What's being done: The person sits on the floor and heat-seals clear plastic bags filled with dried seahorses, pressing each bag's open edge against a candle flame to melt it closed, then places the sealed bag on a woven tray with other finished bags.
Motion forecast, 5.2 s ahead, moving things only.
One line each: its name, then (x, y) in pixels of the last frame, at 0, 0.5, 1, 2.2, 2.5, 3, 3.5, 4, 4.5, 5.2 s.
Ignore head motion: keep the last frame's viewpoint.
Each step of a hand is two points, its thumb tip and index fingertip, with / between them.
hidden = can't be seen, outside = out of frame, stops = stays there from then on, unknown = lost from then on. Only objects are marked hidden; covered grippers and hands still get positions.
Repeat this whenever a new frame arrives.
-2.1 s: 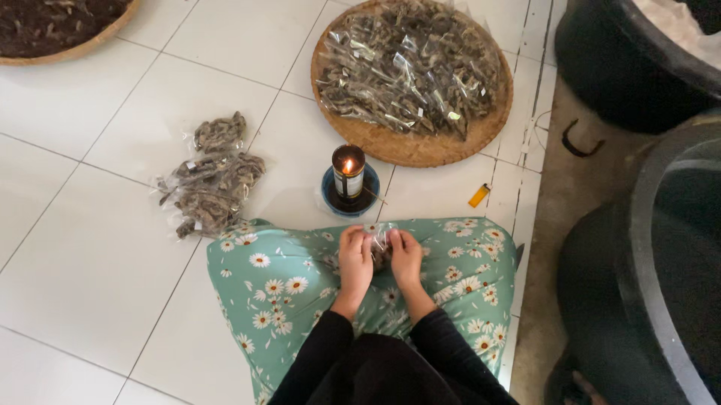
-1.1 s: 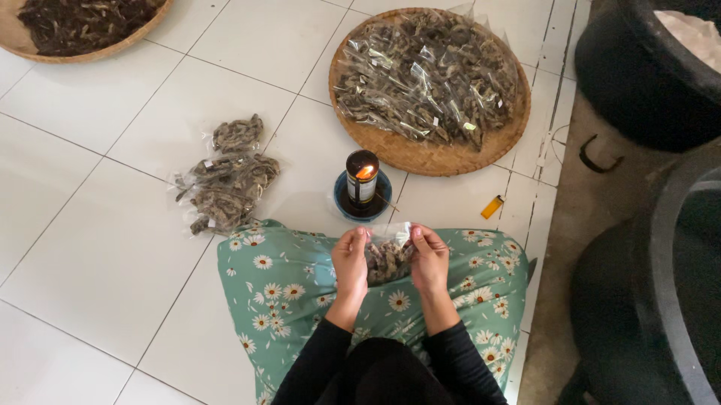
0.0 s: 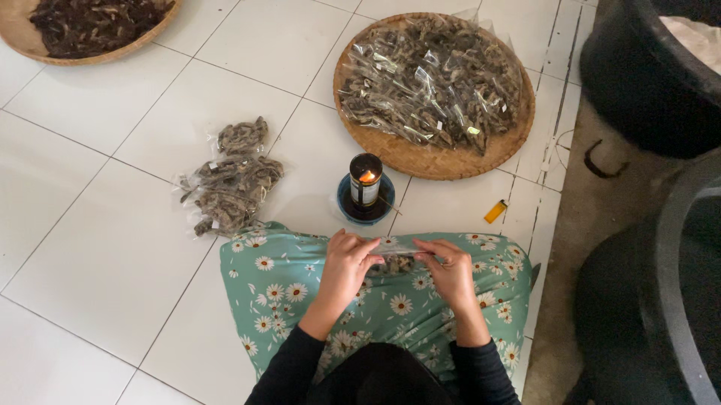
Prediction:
left hand: (380, 259)/(378, 242) (382, 260)/(380, 254) (402, 264)/(399, 265) (370, 262)/(370, 260) (380, 260)/(384, 258) (361, 263)/(367, 263) (370, 260)/(366, 254) (383, 237)/(380, 239) stops
right hand: (417, 255)/(418, 239) (419, 256)/(420, 252) (412, 260)/(410, 254) (413, 255)/(409, 252) (401, 259)/(399, 252) (412, 250)/(409, 252) (416, 246)/(416, 245) (429, 220)/(427, 222) (432, 235)/(436, 225) (417, 227)/(417, 220)

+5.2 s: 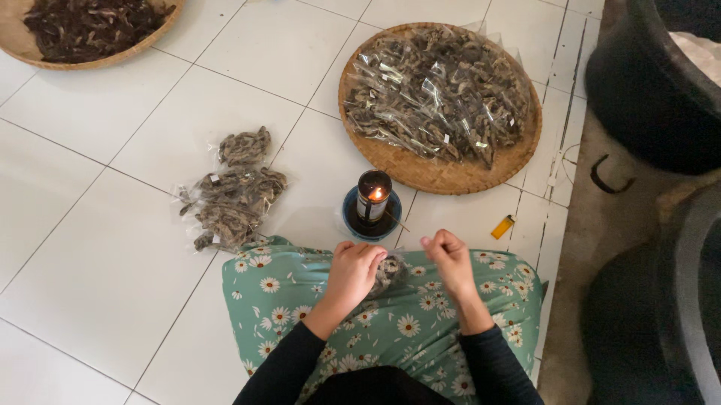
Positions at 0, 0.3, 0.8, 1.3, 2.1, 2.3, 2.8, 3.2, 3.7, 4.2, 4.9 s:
clear plastic bag of dried seahorses: (388, 273) (377, 265) (365, 271) (357, 266) (359, 262) (359, 262) (360, 262) (363, 261) (366, 261) (369, 259) (372, 256)
left hand: (383, 256)/(382, 257) (375, 234)/(374, 234) (365, 226)/(363, 224) (358, 216)/(356, 218) (364, 212)/(360, 215) (365, 212)/(360, 216) (365, 212)/(361, 215) stops
right hand: (423, 243)/(423, 236) (388, 229)/(381, 228) (387, 227)/(377, 226) (377, 219)/(373, 219) (382, 216)/(380, 217) (383, 217)/(380, 217) (384, 217)/(382, 218) (388, 216)/(387, 218) (391, 215)/(390, 216) (393, 215)/(392, 217) (398, 214)/(397, 216)

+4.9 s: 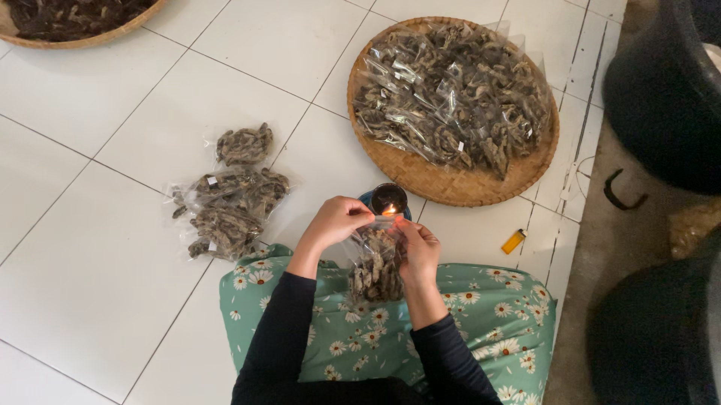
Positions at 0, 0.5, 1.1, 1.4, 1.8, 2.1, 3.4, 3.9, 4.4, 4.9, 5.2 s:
clear plastic bag of dried seahorses: (376, 264) (377, 265) (378, 263) (379, 261) (381, 260) (382, 259) (390, 258) (389, 259) (381, 257) (374, 261) (372, 263)
left hand: (373, 217)/(371, 218) (372, 217)/(369, 219) (371, 216)/(367, 217) (371, 215)/(365, 215) (371, 215)/(366, 215) (371, 215)/(366, 215) (374, 217)/(368, 216) (372, 217)/(366, 216) (361, 218)/(356, 216) (352, 221)/(347, 218) (348, 222)/(343, 220)
right hand: (404, 221)/(404, 222) (407, 221)/(405, 222) (406, 219)/(404, 221) (408, 218)/(406, 219) (410, 218)/(409, 219) (411, 216)/(411, 219) (419, 217)/(417, 219) (417, 217)/(416, 220) (407, 215)/(406, 217) (399, 216)/(397, 218) (395, 217)/(393, 217)

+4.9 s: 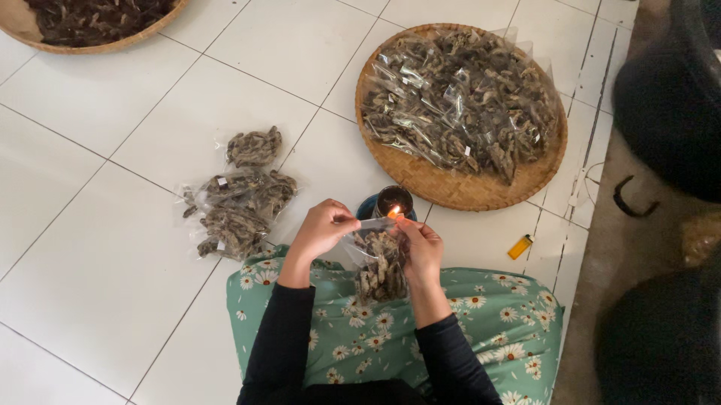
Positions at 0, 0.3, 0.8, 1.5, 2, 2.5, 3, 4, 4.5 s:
clear plastic bag of dried seahorses: (380, 264) (377, 267) (379, 266) (389, 261) (394, 258) (396, 258) (399, 258) (477, 311) (489, 318)
left hand: (359, 225)/(353, 222) (355, 226)/(349, 224) (359, 224)/(353, 222) (370, 219)/(364, 221) (376, 217)/(367, 221) (374, 218)/(372, 223) (377, 219)/(373, 223) (464, 300)/(469, 288) (468, 313)/(466, 313)
right hand: (405, 220)/(403, 222) (401, 221)/(399, 221) (404, 221)/(403, 221) (416, 218)/(415, 219) (421, 217)/(421, 219) (424, 216)/(423, 218) (427, 216)/(428, 218) (516, 297)/(519, 293) (534, 332)/(591, 316)

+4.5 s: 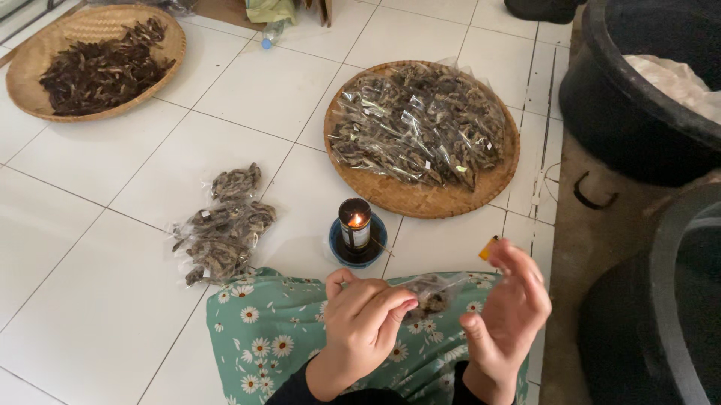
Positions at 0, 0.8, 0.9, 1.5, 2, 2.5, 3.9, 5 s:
clear plastic bag of dried seahorses: (431, 298) (435, 303) (437, 307) (436, 312) (409, 308) (390, 284) (376, 278) (379, 278)
left hand: (414, 296)/(410, 296) (422, 307)/(415, 307) (427, 311)/(419, 309) (421, 308)/(417, 307) (400, 268)/(394, 270) (371, 246)/(372, 245) (355, 238)/(358, 238) (359, 237)/(362, 237)
right hand: (472, 306)/(513, 281) (452, 328)/(475, 283) (450, 318)/(461, 299) (472, 334)/(506, 246) (417, 275)/(415, 268) (397, 243)/(394, 246) (382, 237)/(380, 239) (384, 235)/(384, 238)

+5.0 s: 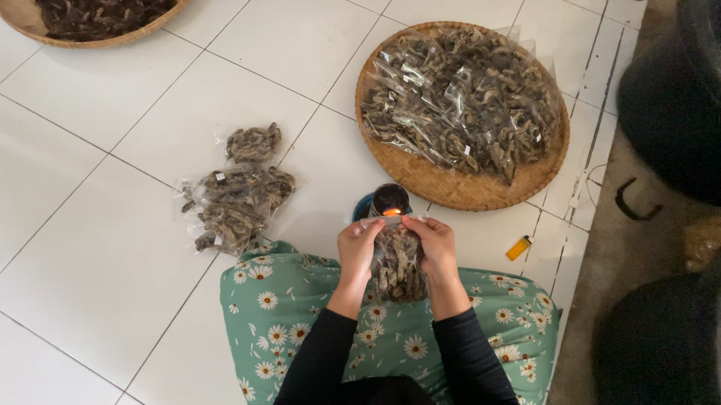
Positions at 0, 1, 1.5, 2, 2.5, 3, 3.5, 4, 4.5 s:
clear plastic bag of dried seahorses: (397, 262) (405, 261) (407, 260) (410, 262) (416, 280) (413, 276) (423, 287) (432, 293) (417, 278)
left hand: (382, 218)/(384, 218) (380, 218)/(385, 218) (380, 220)/(386, 219) (382, 220)/(386, 222) (388, 252)/(391, 251) (387, 247)/(384, 250) (426, 283)/(415, 258) (433, 280)/(421, 257) (390, 244)/(393, 243)
right hand: (407, 218)/(406, 221) (413, 217)/(412, 219) (416, 217)/(414, 219) (418, 218)/(417, 222) (430, 243)/(429, 243) (421, 237)/(419, 237) (434, 276)/(435, 269) (435, 279)/(438, 274) (423, 237)/(420, 236)

